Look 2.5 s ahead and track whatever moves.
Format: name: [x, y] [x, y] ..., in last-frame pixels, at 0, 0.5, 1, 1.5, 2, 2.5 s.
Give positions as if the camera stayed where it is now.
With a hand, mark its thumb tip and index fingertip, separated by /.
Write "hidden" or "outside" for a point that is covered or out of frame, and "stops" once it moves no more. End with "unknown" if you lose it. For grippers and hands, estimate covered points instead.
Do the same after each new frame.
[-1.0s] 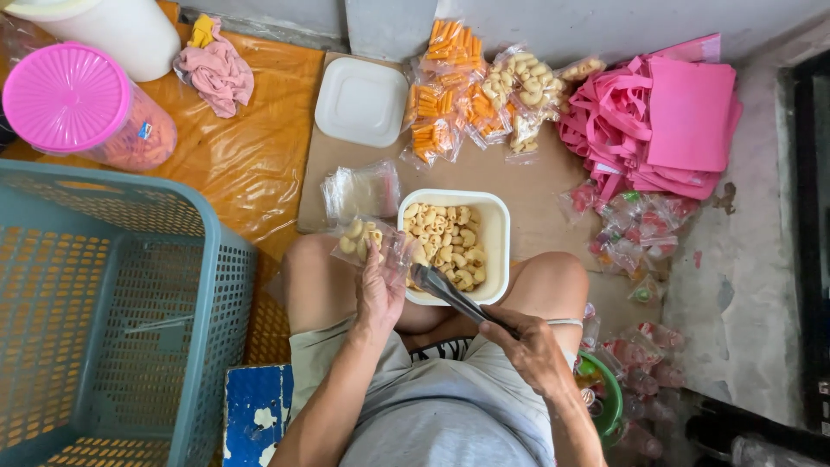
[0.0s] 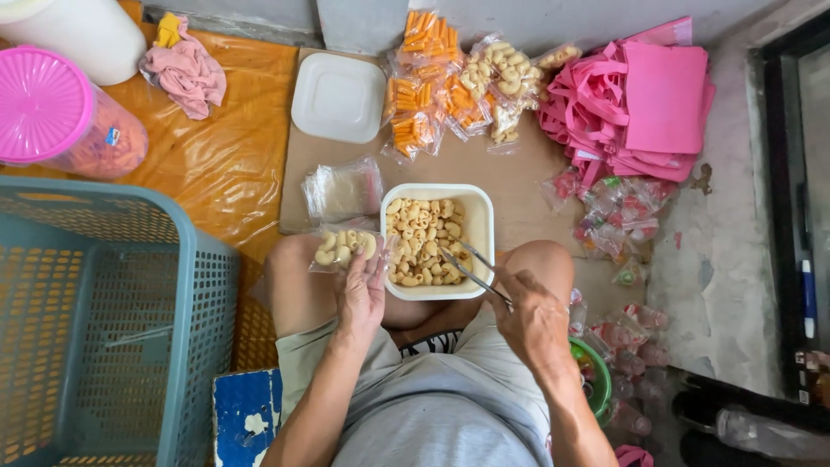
clear plastic bag of macaroni-shaped snacks: [349, 249] [360, 248] [368, 249] [362, 248] [350, 247] [354, 257]
metal tongs: [477, 272] [478, 255] [431, 288] [428, 298] [427, 291] [436, 278]
left hand: [362, 243]/[359, 237] [371, 242]/[372, 234] [374, 249]/[382, 239] [362, 250]/[377, 236] [362, 250]/[366, 234] [370, 253]/[368, 241]
right hand: [488, 300]/[491, 274] [503, 270]/[500, 271] [489, 300]/[452, 282] [455, 322]/[448, 291] [453, 319]/[450, 291] [456, 301]/[457, 280]

